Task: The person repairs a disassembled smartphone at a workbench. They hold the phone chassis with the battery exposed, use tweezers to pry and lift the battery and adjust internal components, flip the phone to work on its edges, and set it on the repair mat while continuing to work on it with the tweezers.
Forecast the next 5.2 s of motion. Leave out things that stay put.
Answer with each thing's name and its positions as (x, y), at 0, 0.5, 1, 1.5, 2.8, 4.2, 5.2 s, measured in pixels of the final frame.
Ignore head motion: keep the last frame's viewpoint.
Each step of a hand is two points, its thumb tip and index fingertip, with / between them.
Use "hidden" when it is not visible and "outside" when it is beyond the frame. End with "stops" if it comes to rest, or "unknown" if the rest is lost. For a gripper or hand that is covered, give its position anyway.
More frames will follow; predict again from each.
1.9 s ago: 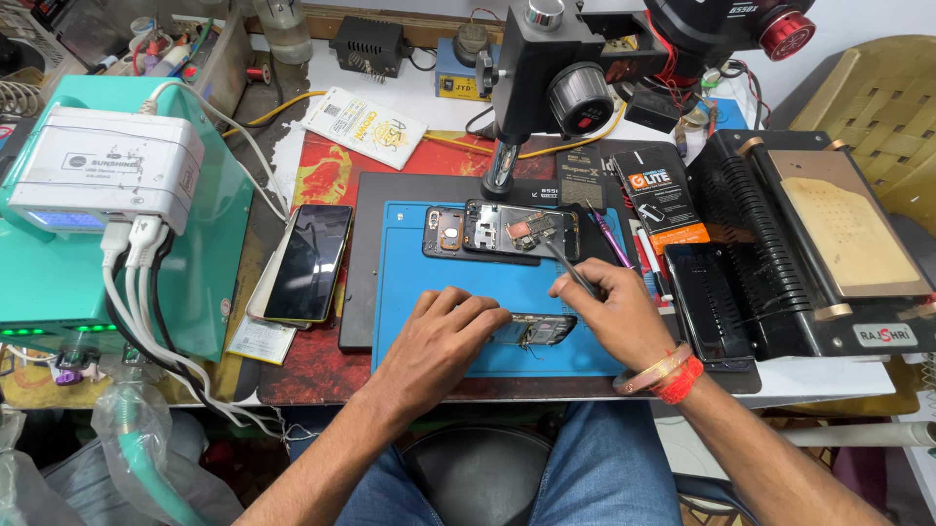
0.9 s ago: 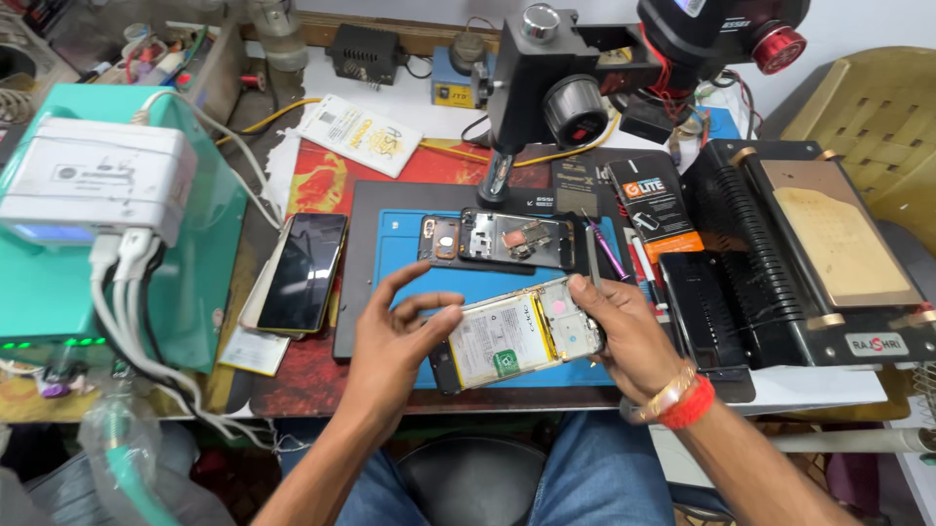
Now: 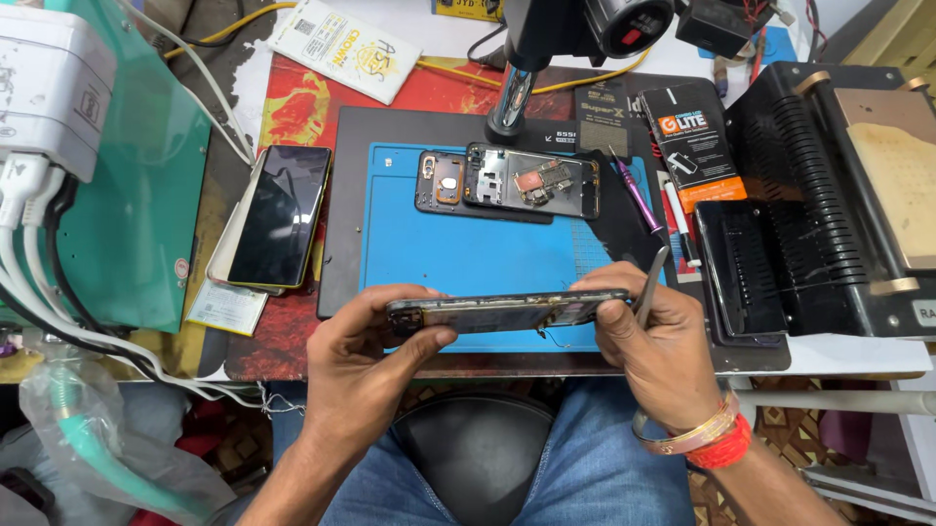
phone chassis with exposed battery: (507, 311) (505, 314) (505, 314) (510, 322) (512, 344) (466, 342) (451, 327)
metal tweezers: (646, 297) (646, 307) (647, 306) (652, 301) (642, 290) (640, 303) (656, 326)
left hand: (439, 334)/(430, 298) (437, 333)/(430, 300) (437, 333)/(429, 300) (446, 335)/(431, 283) (451, 321)/(443, 278) (460, 329)/(469, 309) (455, 322)/(461, 298)
right hand: (604, 304)/(576, 294) (609, 318)/(576, 301) (609, 319)/(579, 302) (613, 305)/(586, 305) (603, 305)/(571, 304) (659, 280)/(590, 298) (623, 324)/(618, 313)

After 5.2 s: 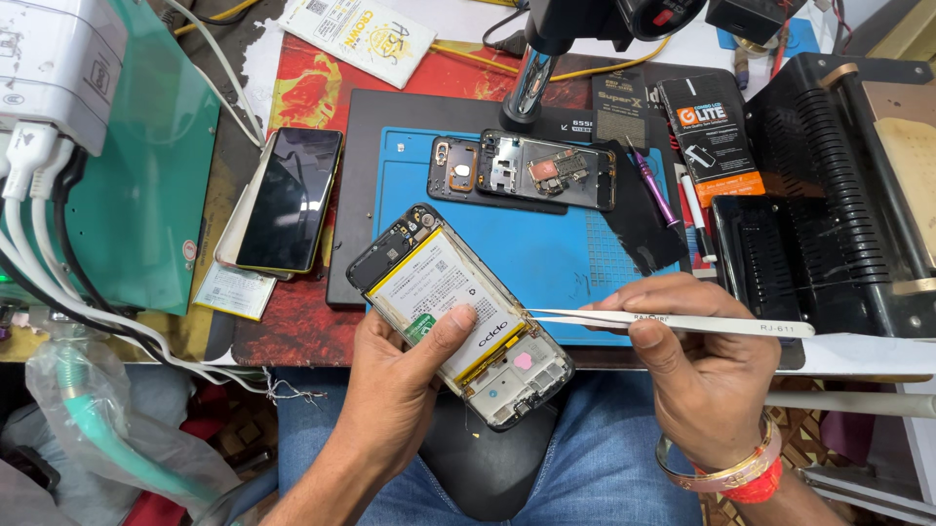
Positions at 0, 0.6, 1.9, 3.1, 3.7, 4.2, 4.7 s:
phone chassis with exposed battery: (459, 317) (462, 321) (457, 311) (472, 320) (482, 331) (495, 341) (487, 338)
metal tweezers: (670, 321) (654, 301) (631, 296) (659, 295) (585, 353) (570, 348) (635, 291)
left hand: (464, 312)/(470, 288) (463, 312)/(468, 288) (456, 301)/(466, 282) (501, 336)/(511, 303) (509, 347)/(518, 330) (525, 364)/(526, 345) (511, 349)/(520, 320)
right hand: (637, 318)/(631, 307) (648, 302)/(625, 284) (634, 295)/(608, 282) (642, 289)/(613, 301) (556, 356)/(551, 330) (556, 359)/(563, 345) (590, 310)/(589, 320)

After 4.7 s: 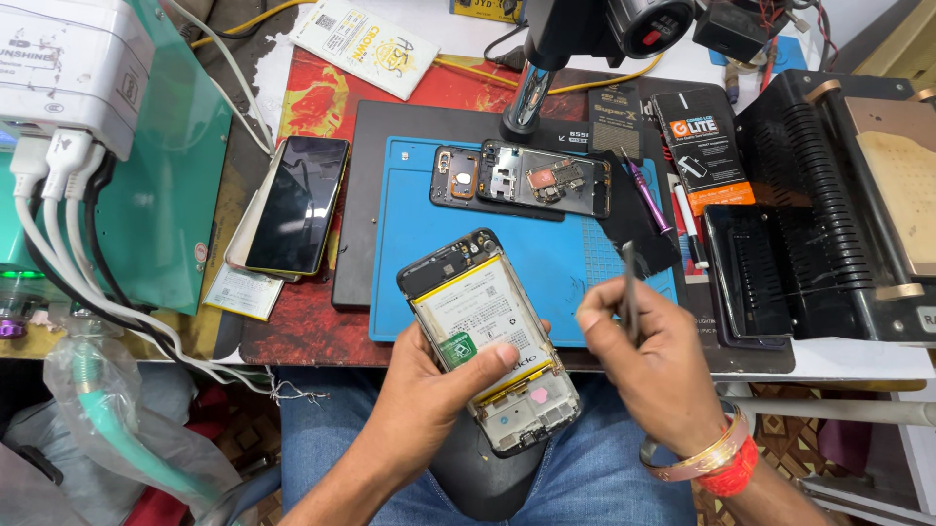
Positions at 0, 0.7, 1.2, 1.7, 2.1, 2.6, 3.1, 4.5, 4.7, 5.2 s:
phone chassis with exposed battery: (487, 340) (479, 333) (466, 319) (465, 317) (466, 320) (471, 323) (469, 323) (472, 322) (469, 317) (478, 329)
metal tweezers: (630, 297) (687, 279) (661, 311) (656, 333) (652, 345) (642, 353) (628, 343) (613, 315) (616, 311) (668, 289)
left hand: (509, 351)/(519, 323) (497, 338)/(506, 302) (488, 324)/(491, 292) (488, 323)/(491, 295) (485, 321)/(488, 295) (479, 323)/(489, 294) (473, 318)/(475, 285) (474, 320)/(481, 287) (479, 320)/(486, 292) (496, 334)/(500, 308)
right hand: (587, 315)/(586, 325) (668, 271)/(634, 315) (655, 298)/(623, 291) (627, 322)/(608, 310) (620, 332)/(608, 316) (618, 345)/(602, 317) (611, 344)/(593, 309) (638, 308)/(596, 292) (644, 305)/(602, 289) (702, 272)/(648, 272)

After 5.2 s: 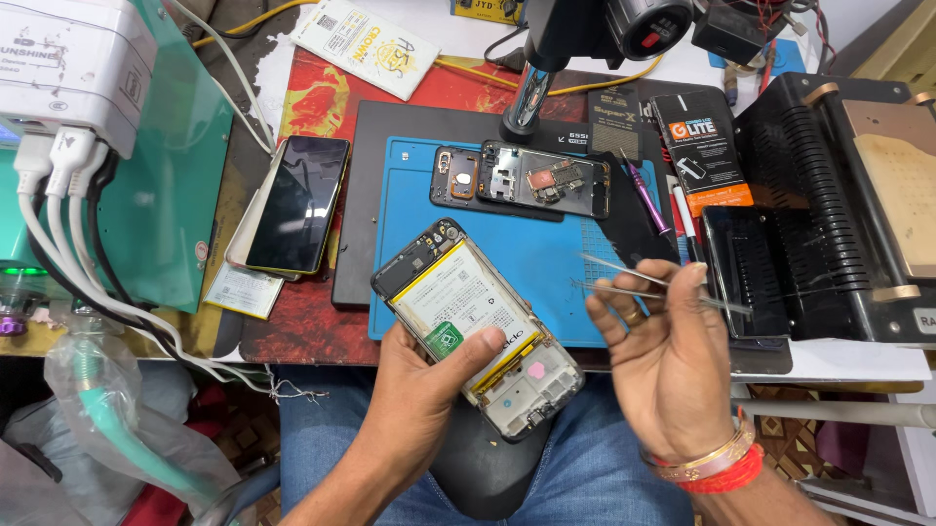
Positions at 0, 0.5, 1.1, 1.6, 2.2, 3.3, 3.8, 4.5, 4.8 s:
phone chassis with exposed battery: (477, 329) (487, 350) (486, 348) (498, 339) (506, 323) (469, 321) (461, 325) stops
metal tweezers: (667, 289) (593, 320) (593, 321) (600, 308) (603, 291) (575, 286) (598, 283) (603, 274) (610, 270)
left hand: (495, 333)/(499, 308) (499, 341)/(499, 311) (504, 343)/(494, 306) (509, 342)/(500, 302) (516, 327)/(499, 272) (492, 342)/(472, 279) (458, 339)/(466, 280) stops
right hand: (701, 273)/(647, 273) (553, 342)/(543, 331) (552, 347)/(548, 349) (566, 339)/(558, 345) (568, 317)/(562, 318) (542, 305)/(535, 309) (558, 301)/(542, 298) (574, 306)/(561, 311) (578, 302)/(561, 307)

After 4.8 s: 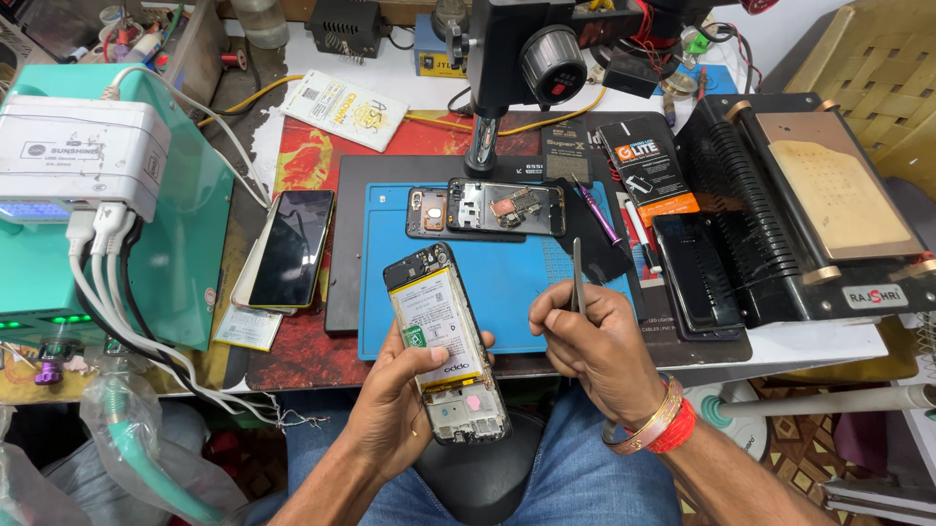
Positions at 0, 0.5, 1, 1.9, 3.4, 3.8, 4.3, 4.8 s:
metal tweezers: (578, 282) (580, 289) (587, 284) (639, 265) (573, 293) (572, 293) (568, 293) (564, 296)
left hand: (443, 351)/(448, 302) (441, 350)/(448, 307) (440, 350)/(444, 308) (458, 343)/(442, 296) (441, 327)/(426, 286) (439, 326)/(426, 286) (442, 327)/(428, 288) (444, 331)/(432, 293)
right hand: (552, 314)/(538, 321) (532, 315)/(520, 312) (551, 303)/(544, 323) (579, 279)/(596, 245) (587, 276)/(563, 298) stops

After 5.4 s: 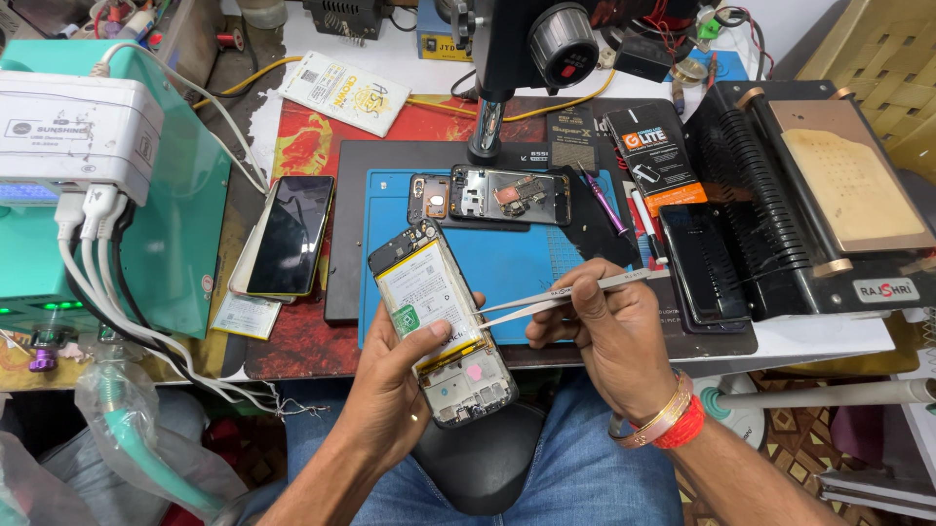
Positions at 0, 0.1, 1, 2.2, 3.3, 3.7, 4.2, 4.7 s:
phone chassis with exposed battery: (440, 323) (441, 323) (431, 320) (417, 303) (419, 304) (423, 308) (427, 309) (429, 312)
metal tweezers: (566, 295) (567, 295) (597, 294) (585, 301) (584, 308) (586, 298) (584, 289) (594, 281)
left hand: (447, 324)/(440, 282) (445, 323)/(440, 282) (437, 332)/(429, 282) (433, 317)/(409, 269) (434, 315)/(411, 271) (435, 320)/(412, 270) (439, 322)/(420, 268) (439, 324)/(426, 269)
right hand: (592, 284)/(562, 297) (592, 283)/(562, 297) (629, 287)/(590, 293) (581, 306)/(583, 292) (572, 309)/(580, 305) (584, 299)/(582, 294) (597, 279)/(592, 281) (609, 271)/(604, 274)

